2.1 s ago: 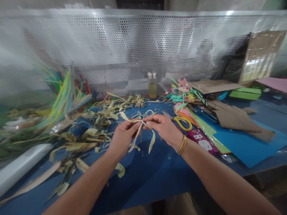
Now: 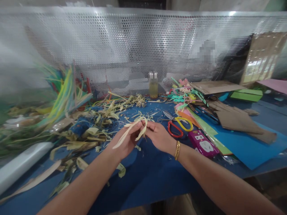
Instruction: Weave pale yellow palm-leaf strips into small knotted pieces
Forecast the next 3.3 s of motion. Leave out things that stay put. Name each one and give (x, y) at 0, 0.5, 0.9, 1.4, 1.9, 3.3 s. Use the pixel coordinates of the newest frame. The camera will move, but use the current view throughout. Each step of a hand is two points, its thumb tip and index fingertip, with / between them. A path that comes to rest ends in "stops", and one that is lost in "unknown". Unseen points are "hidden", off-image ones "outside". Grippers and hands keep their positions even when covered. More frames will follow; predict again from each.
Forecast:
right hand: (140, 128)/(143, 136) (141, 126)/(142, 137) (144, 129)/(141, 132) (143, 129)/(138, 130) (141, 133)/(139, 137) (161, 110)/(157, 112)

